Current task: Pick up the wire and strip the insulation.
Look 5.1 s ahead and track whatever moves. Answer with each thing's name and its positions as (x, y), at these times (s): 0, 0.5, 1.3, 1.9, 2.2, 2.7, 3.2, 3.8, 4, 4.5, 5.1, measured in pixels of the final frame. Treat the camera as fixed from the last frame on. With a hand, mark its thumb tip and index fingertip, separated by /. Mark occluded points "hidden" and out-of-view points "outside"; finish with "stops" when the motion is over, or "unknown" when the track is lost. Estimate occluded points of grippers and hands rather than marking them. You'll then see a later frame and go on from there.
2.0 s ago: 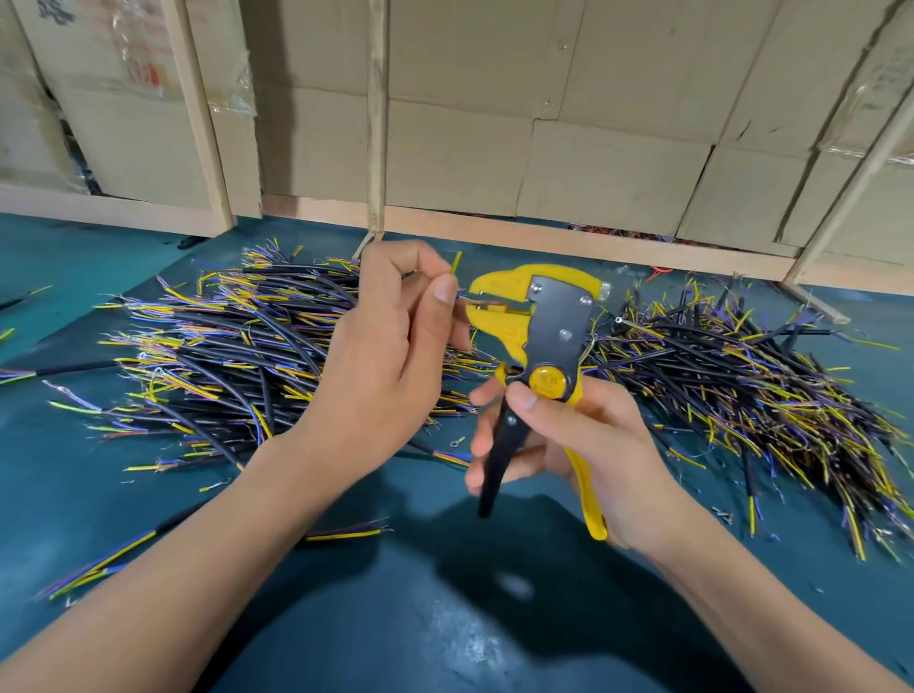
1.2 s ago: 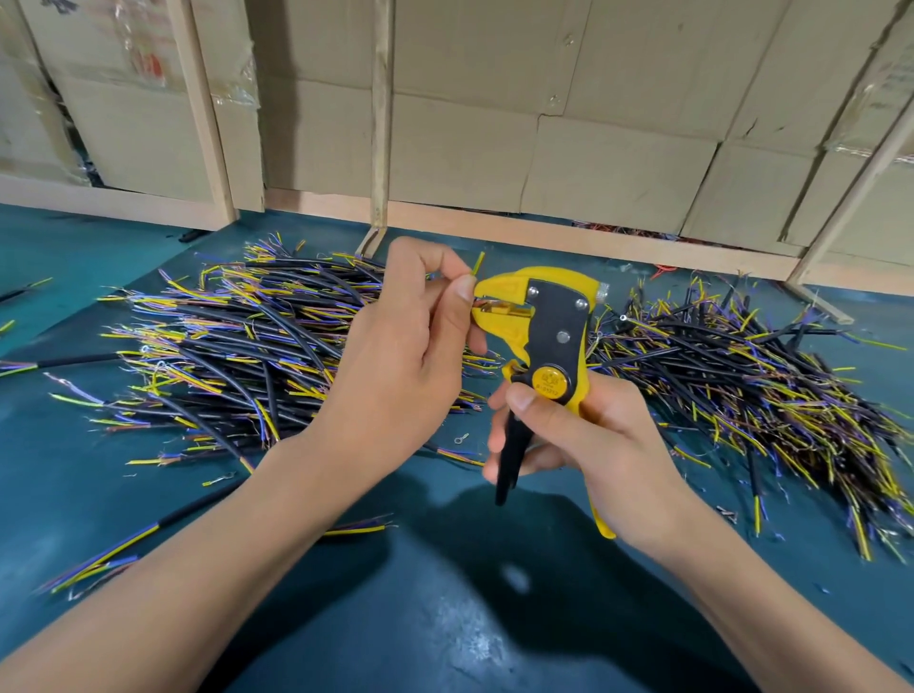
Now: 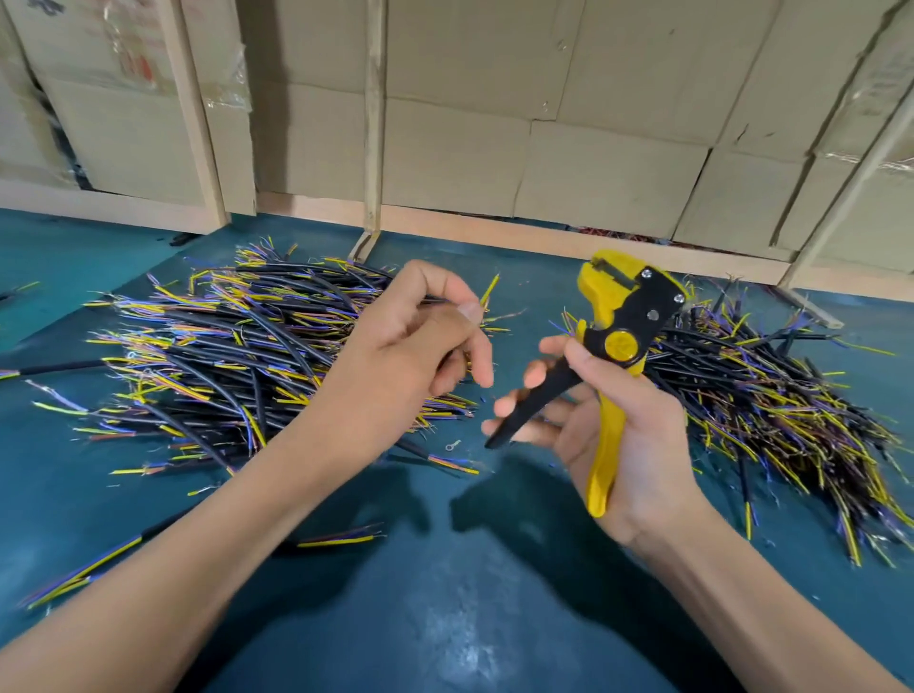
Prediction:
yellow and black wire stripper: (618, 347) (635, 332) (621, 336) (585, 358) (567, 372) (604, 370) (604, 355) (557, 383) (562, 379) (571, 372) (564, 381)
short black wire with colored cores: (460, 332) (458, 413) (484, 376) (505, 373) (504, 385) (469, 406) (461, 383) (471, 392) (466, 386) (485, 372) (477, 298)
left hand: (473, 308)/(467, 309) (492, 382)/(518, 370) (506, 344)/(505, 354) (498, 341)/(497, 344) (496, 346)/(510, 351) (508, 361)/(480, 328) (473, 298)/(489, 288) (488, 296)/(524, 307) (491, 313)/(533, 283) (464, 294)/(451, 224) (478, 291)/(461, 221)
right hand: (560, 350)/(530, 357) (535, 366)/(555, 343) (530, 374)/(551, 349) (510, 388)/(526, 375) (498, 395)/(527, 344) (516, 381)/(526, 380) (524, 376)/(527, 371) (504, 394)/(493, 418) (508, 389)/(493, 401) (520, 380)/(509, 400) (511, 398)/(504, 415)

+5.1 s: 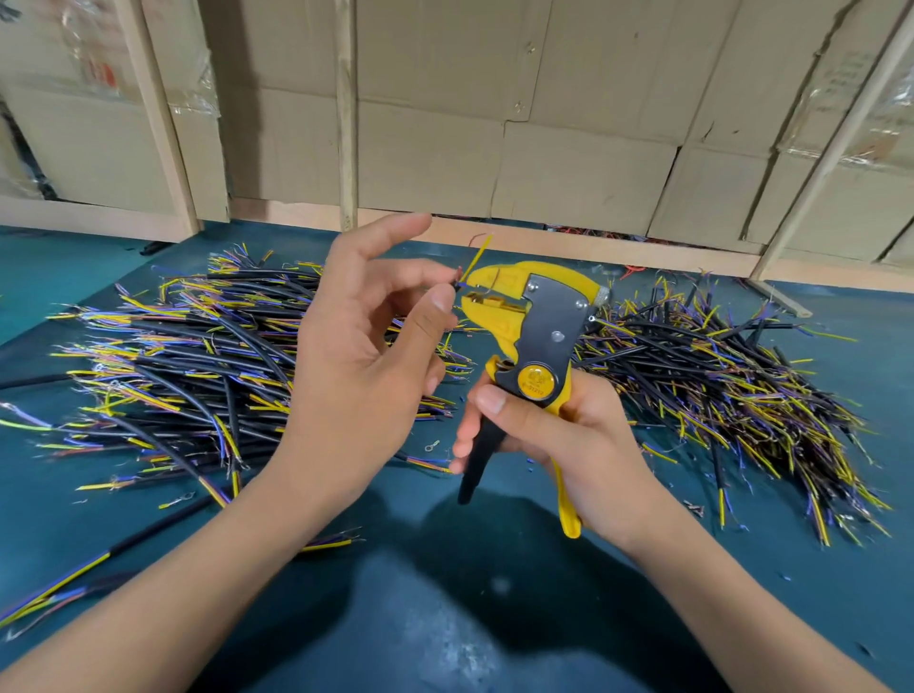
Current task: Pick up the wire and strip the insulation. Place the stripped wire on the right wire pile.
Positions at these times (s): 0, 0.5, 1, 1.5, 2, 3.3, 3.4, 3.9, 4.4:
yellow and black wire stripper: (536, 377) (524, 393) (531, 392) (542, 387) (543, 395) (576, 373) (593, 363) (840, 298) (897, 311)
short black wire with colored cores: (446, 297) (436, 310) (453, 312) (455, 315) (476, 321) (450, 298) (486, 325) (712, 268) hidden
left hand: (446, 290)/(426, 221) (451, 295)/(427, 243) (455, 309)/(451, 250) (449, 319)/(454, 265) (462, 329)/(470, 280) (443, 303)/(451, 250) (479, 328)/(498, 276) (373, 336)/(376, 301) (396, 307)/(402, 295)
right hand: (484, 395)/(478, 413) (477, 407)/(471, 437) (469, 408)/(466, 429) (479, 409)/(478, 435) (473, 412)/(464, 429) (515, 354)/(494, 372) (523, 347)/(498, 343) (738, 271)/(748, 279) (814, 293)/(827, 297)

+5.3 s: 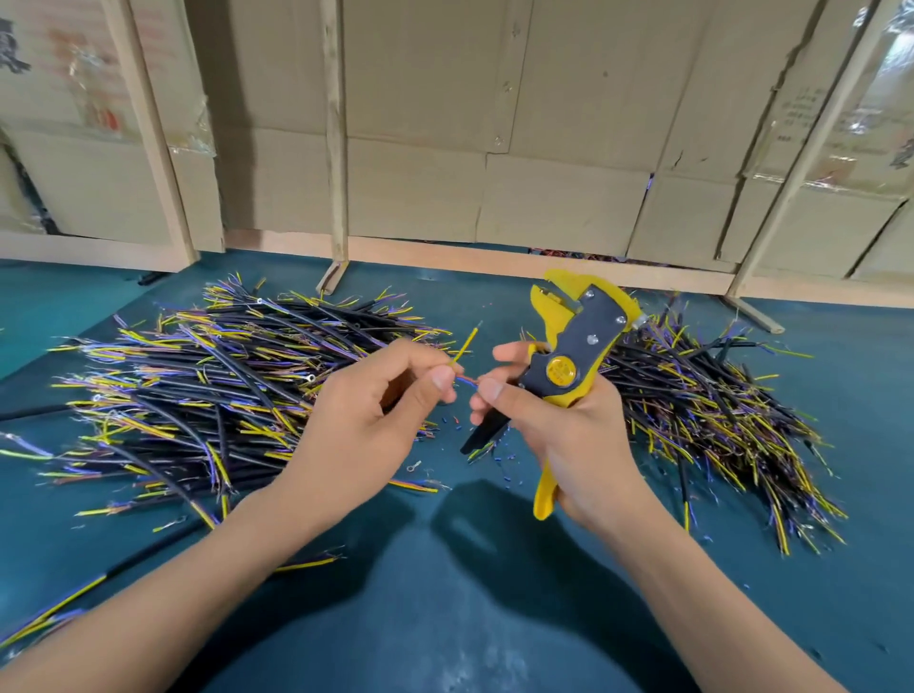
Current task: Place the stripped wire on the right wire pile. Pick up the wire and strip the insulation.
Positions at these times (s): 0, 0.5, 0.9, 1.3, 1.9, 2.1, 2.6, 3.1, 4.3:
yellow and black wire stripper: (560, 372) (533, 389) (494, 415) (498, 417) (498, 418) (500, 419) (504, 415) (495, 413) (491, 419)
short black wire with colored cores: (436, 374) (408, 348) (389, 328) (394, 334) (402, 338) (401, 338) (398, 333) (378, 328) (398, 341)
left hand: (444, 371)/(455, 375) (420, 339)/(425, 363) (396, 320)/(410, 347) (405, 325)/(420, 346) (414, 329)/(428, 347) (412, 331)/(431, 346) (405, 328)/(413, 342) (380, 330)/(384, 320) (391, 339)/(391, 330)
right hand: (486, 382)/(498, 357) (468, 378)/(455, 394) (436, 420)/(425, 444) (438, 417)/(431, 446) (435, 433)/(438, 455) (436, 433)/(437, 455) (447, 423)/(447, 448) (445, 418)/(427, 451) (445, 439)/(427, 463)

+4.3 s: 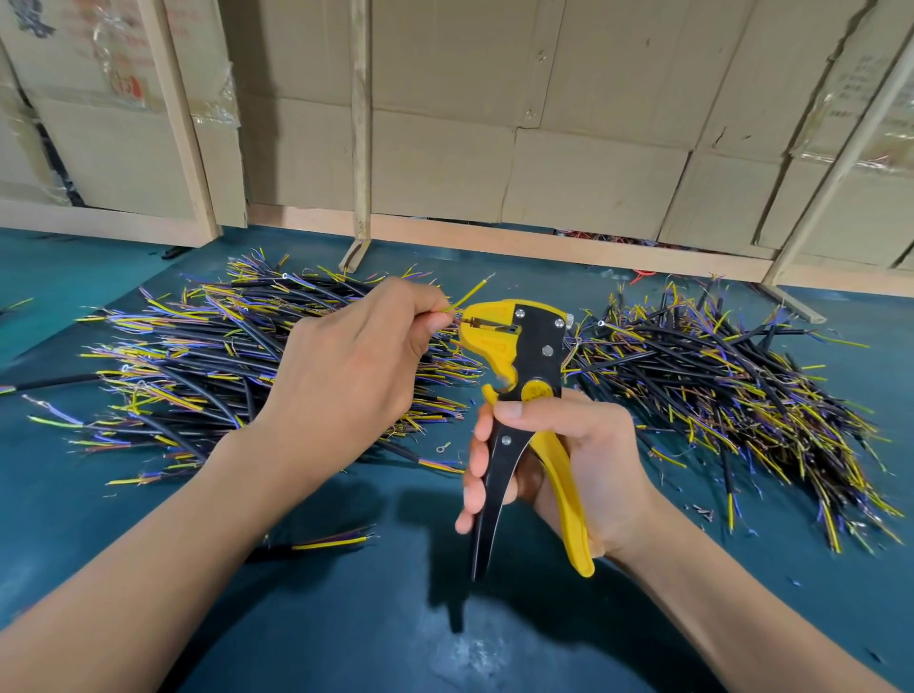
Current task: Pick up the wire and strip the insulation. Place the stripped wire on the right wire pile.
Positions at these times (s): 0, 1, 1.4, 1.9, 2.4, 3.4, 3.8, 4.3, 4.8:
yellow and black wire stripper: (536, 397) (575, 386) (608, 378) (619, 362) (593, 358) (613, 356) (611, 354) (582, 366) (672, 332)
short black wire with colored cores: (436, 314) (620, 272) hidden hidden hidden hidden hidden hidden hidden
short black wire with colored cores: hidden hidden hidden (474, 253) (492, 386) (534, 372) (519, 344) (485, 300) (521, 299)
left hand: (431, 311)/(427, 303) (597, 264)/(614, 263) (438, 337)/(427, 314) (463, 253)/(459, 262) (479, 325)/(493, 321) (517, 388)/(519, 391) (499, 411)/(508, 395) (495, 354)/(503, 336) (463, 328)/(475, 319)
right hand: (486, 417)/(468, 441) (543, 360)/(527, 378) (582, 344)/(563, 361) (589, 336)/(571, 355) (514, 396)/(524, 376) (539, 364)/(545, 355) (537, 371)/(543, 363) (506, 399)/(519, 388) (587, 334)/(607, 330)

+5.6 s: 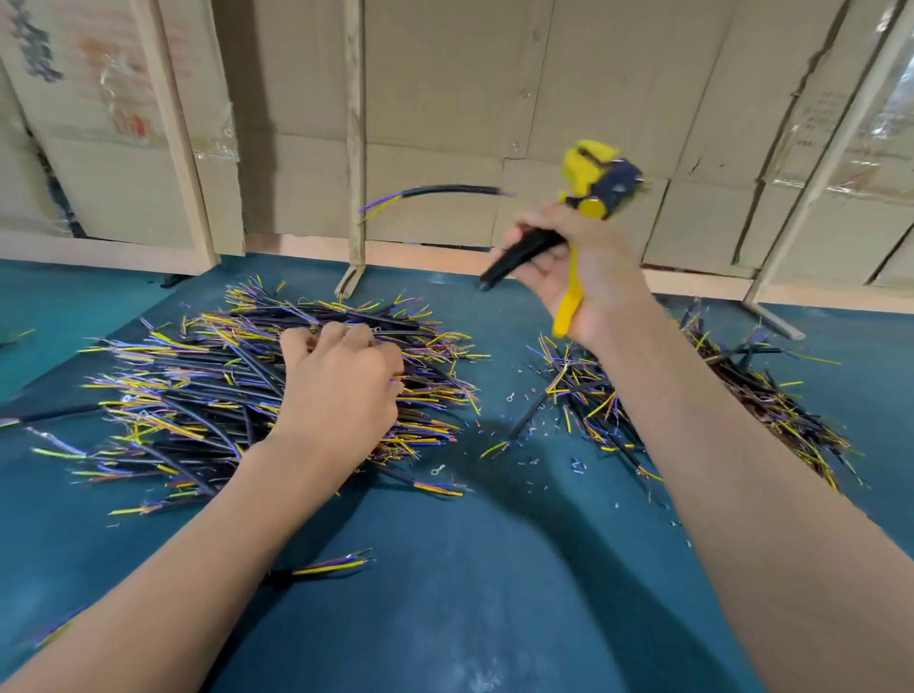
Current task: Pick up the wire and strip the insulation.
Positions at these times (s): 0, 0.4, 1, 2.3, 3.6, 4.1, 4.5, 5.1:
yellow and black wire stripper: (586, 214) (503, 320) (539, 380) (533, 385) (517, 396) (538, 384) (525, 365) (511, 389)
short black wire with colored cores: hidden hidden (498, 391) (473, 425) (469, 466) (450, 396) (405, 380) (408, 355)
left hand: (389, 373)/(390, 363) (407, 351)/(392, 352) (509, 428)/(514, 412) (464, 347)/(454, 354) (474, 385)/(469, 386) (430, 329)/(443, 347) (423, 321)/(432, 320) (433, 324)/(441, 324)
right hand: (518, 225)/(534, 223) (455, 332)/(467, 336) (482, 397)/(491, 395) (463, 414)/(474, 396) (451, 440)/(449, 419) (476, 394)/(475, 398) (504, 354)/(456, 349) (484, 394)/(444, 415)

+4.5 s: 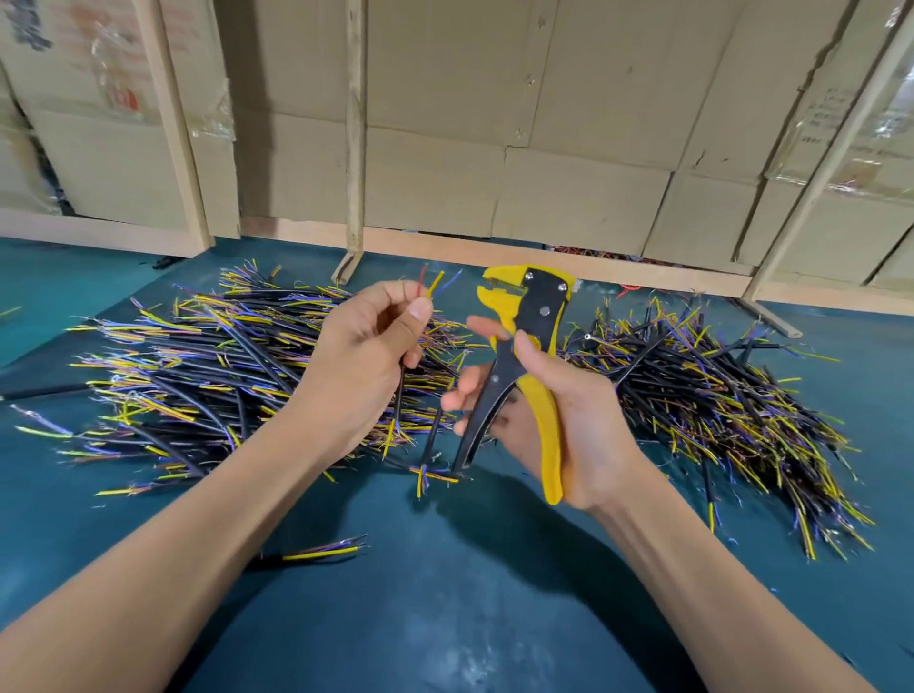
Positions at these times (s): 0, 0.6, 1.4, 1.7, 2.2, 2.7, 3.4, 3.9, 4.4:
yellow and black wire stripper: (526, 351) (511, 376) (528, 367) (530, 363) (525, 369) (524, 371) (529, 372) (549, 355) (571, 343)
short black wire with colored cores: (403, 364) (406, 339) (431, 359) (427, 356) (429, 358) (427, 358) (429, 363) (431, 327) (465, 311)
left hand: (422, 305)/(431, 304) (433, 307)/(441, 307) (425, 317)/(447, 301) (406, 302)/(429, 288) (409, 306)/(429, 293) (401, 308)/(431, 291) (413, 310)/(441, 291) (440, 325)/(448, 343) (420, 306)/(429, 318)
right hand: (505, 339)/(455, 335) (483, 380)/(441, 401) (489, 375)/(482, 411) (494, 366)/(462, 394) (483, 384)/(465, 404) (481, 383)/(466, 405) (487, 396)/(479, 420) (506, 354)/(488, 374) (501, 359)/(514, 349)

